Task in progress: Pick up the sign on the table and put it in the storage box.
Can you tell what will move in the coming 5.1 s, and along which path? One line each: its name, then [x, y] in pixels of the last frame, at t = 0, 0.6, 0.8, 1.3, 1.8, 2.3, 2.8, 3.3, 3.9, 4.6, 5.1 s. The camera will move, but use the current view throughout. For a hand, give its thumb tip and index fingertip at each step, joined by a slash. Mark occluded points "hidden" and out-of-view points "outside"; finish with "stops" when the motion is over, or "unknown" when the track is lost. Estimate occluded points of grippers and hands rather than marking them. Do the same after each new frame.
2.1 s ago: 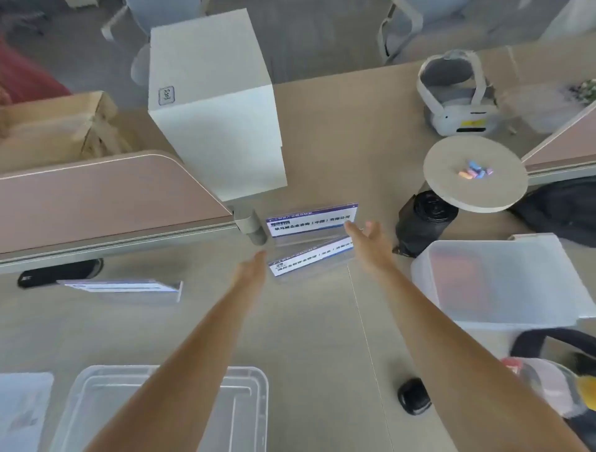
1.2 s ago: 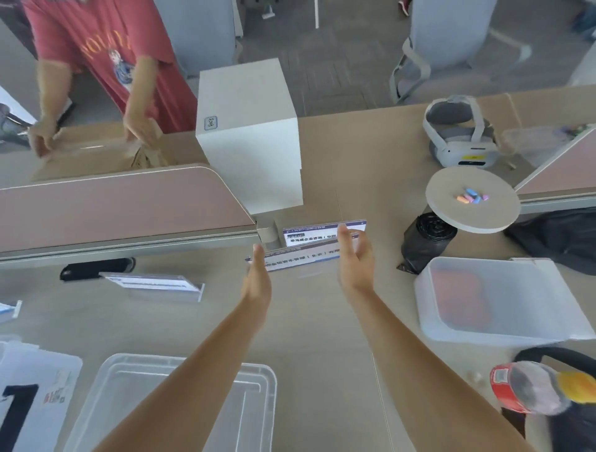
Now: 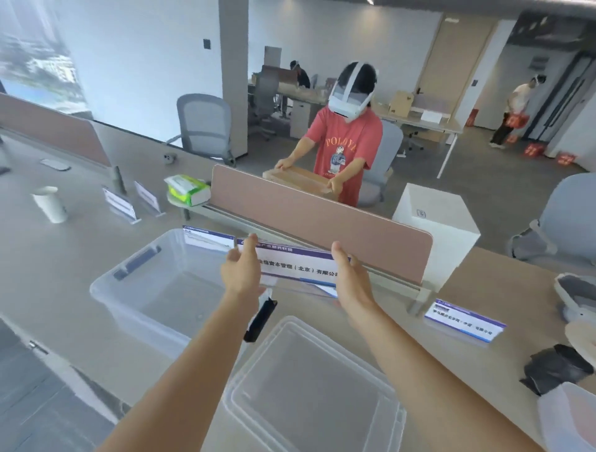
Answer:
white and blue acrylic name sign: [293, 265] [216, 247] [181, 246] [165, 258] [173, 271] [164, 283] [148, 283] [148, 282] [158, 278] stops
left hand: [253, 238]/[250, 249] [173, 220]/[177, 233] [141, 215]/[146, 227] [150, 213]/[152, 218] [190, 232]/[184, 238] [161, 232]/[167, 231] [157, 232]/[150, 246] [157, 231]/[155, 249] [161, 233]/[159, 236] [211, 222]/[216, 226] [315, 273]/[304, 280]
right hand: [335, 239]/[328, 258] [250, 218]/[240, 245] [206, 231]/[210, 241] [166, 260]/[174, 263] [179, 259]/[180, 262] [166, 274]/[162, 278] [151, 275]/[147, 276] [150, 276]/[147, 276] [150, 267]/[150, 277] [221, 248]/[217, 258] [341, 335]/[323, 349]

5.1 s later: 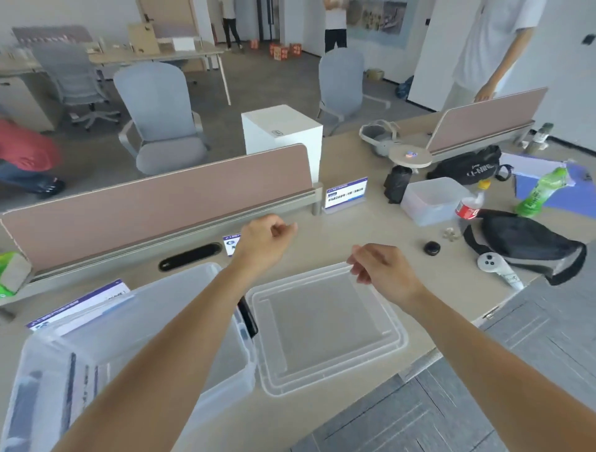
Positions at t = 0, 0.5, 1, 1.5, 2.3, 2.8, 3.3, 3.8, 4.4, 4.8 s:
white and blue acrylic name sign: [346, 194] [346, 194] [346, 194] [346, 194] [346, 201] [349, 203] [351, 185] [350, 161] [322, 180] [287, 231]
left hand: [292, 223]/[287, 236] [334, 221]/[325, 224] [329, 191]/[326, 197] [341, 175]/[341, 181] [334, 190]/[330, 194] [337, 192]/[338, 198] [337, 169]/[327, 177] [343, 135]/[324, 157] [315, 152]/[298, 177] [298, 236]/[284, 224]
right hand: [354, 246]/[350, 266] [419, 213]/[420, 224] [391, 186]/[392, 192] [376, 168]/[376, 177] [370, 182]/[369, 186] [373, 178]/[366, 185] [380, 153]/[371, 169] [385, 131]/[380, 141] [356, 142]/[354, 156] [299, 175]/[304, 194]

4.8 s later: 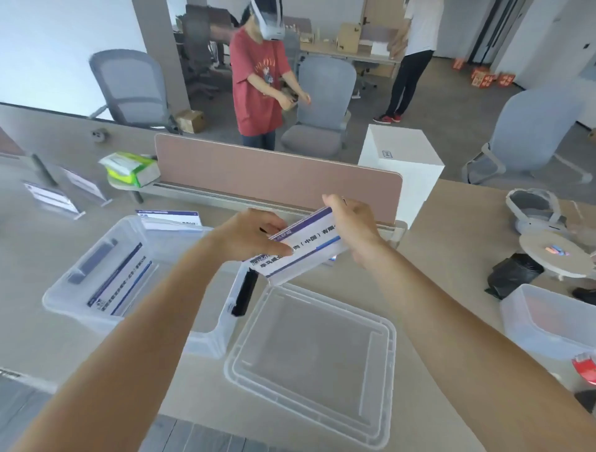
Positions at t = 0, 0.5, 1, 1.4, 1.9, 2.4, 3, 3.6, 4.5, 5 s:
white and blue acrylic name sign: [300, 245] [237, 233] [177, 232] [156, 259] [157, 265] [153, 276] [148, 275] [144, 271] [138, 280] [138, 280]
left hand: [291, 253]/[290, 236] [224, 237]/[216, 237] [165, 245]/[158, 254] [146, 287]/[151, 284] [136, 294]/[144, 285] [127, 300]/[134, 287] [124, 299]/[132, 287] [124, 289]/[127, 277] [188, 230]/[171, 245] [239, 230]/[224, 233]
right hand: [323, 196]/[326, 218] [240, 184]/[250, 204] [177, 212]/[178, 217] [159, 243]/[152, 244] [156, 248]/[154, 260] [167, 284]/[165, 274] [165, 286]/[157, 267] [165, 274]/[157, 267] [195, 217]/[190, 229] [288, 234]/[289, 242]

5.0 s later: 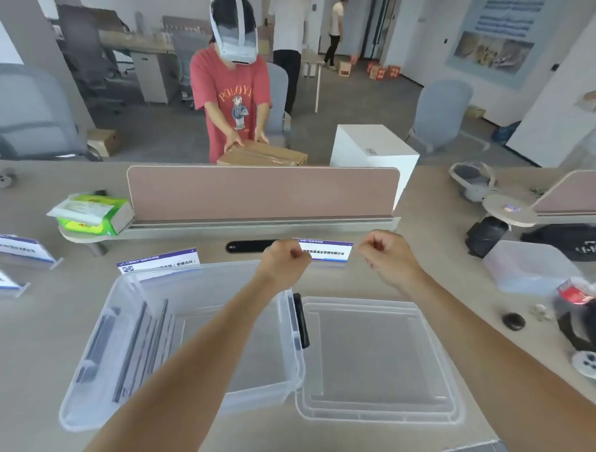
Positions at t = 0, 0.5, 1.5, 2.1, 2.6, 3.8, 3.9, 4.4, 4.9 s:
white and blue acrylic name sign: [325, 251] [325, 251] [322, 253] [335, 234] [332, 219] [209, 287] [202, 279] [195, 303] [189, 333]
left hand: [301, 257]/[294, 264] [314, 238]/[310, 239] [305, 234]/[296, 249] [312, 219]/[303, 232] [321, 216]/[304, 232] [228, 281]/[183, 257] [229, 287]/[179, 261] [165, 259]/[170, 275] [148, 275]/[160, 292]
right hand: [360, 248]/[364, 256] [383, 231]/[386, 241] [348, 240]/[342, 248] [364, 220]/[358, 221] [363, 192]/[358, 204] [210, 231]/[211, 232] [208, 233]/[207, 238] [194, 266]/[193, 277] [194, 299]/[193, 303]

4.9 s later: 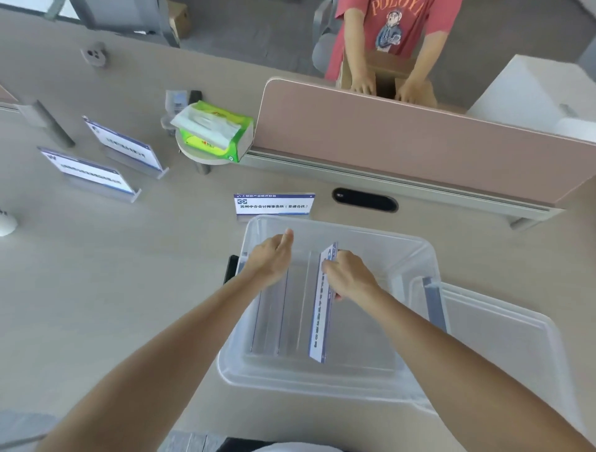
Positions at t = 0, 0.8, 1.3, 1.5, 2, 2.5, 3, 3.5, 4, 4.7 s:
white and blue acrylic name sign: [322, 303] [305, 309] stops
white and blue acrylic name sign: [274, 205] [274, 205] [274, 205] [274, 205] [274, 205] [274, 205] [276, 205] [278, 176] [286, 159] [333, 256]
left hand: [285, 228]/[287, 245] [286, 224]/[291, 241] [293, 227]/[295, 245] [298, 228]/[292, 251] [298, 198]/[297, 216] [265, 181]/[259, 186] [254, 201]/[253, 200] [251, 173]/[255, 171] [277, 159]/[265, 140] [339, 203]/[334, 202]
right hand: [333, 268]/[336, 277] [307, 276]/[307, 282] [302, 270]/[304, 283] [304, 272]/[305, 281] [312, 220]/[321, 237] [302, 183]/[309, 185] [307, 197]/[299, 198] [292, 176]/[289, 175] [311, 182]/[306, 171] [327, 277]/[331, 244]

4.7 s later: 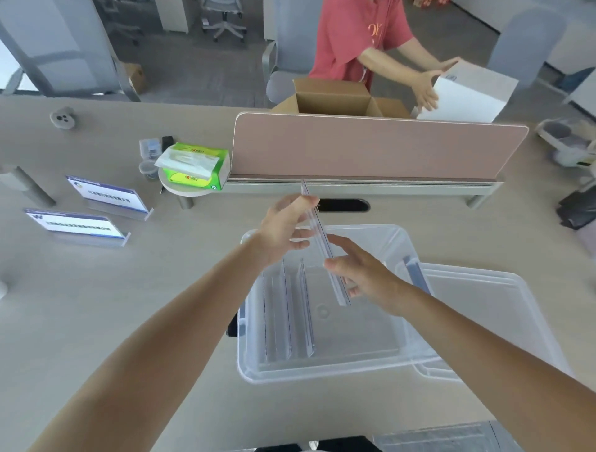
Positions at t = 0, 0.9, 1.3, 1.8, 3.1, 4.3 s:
white and blue acrylic name sign: [324, 244] [341, 290] [332, 296] [327, 299] [333, 312] hidden
left hand: [319, 201]/[315, 203] [346, 259]/[331, 251] [327, 257]/[320, 266] [320, 259]/[315, 268] [298, 234]/[298, 241] outside
right hand: [322, 261]/[320, 235] [342, 297]/[343, 295] [336, 305]/[336, 309] [329, 307]/[330, 311] [326, 250]/[329, 264] [24, 263]/[56, 269]

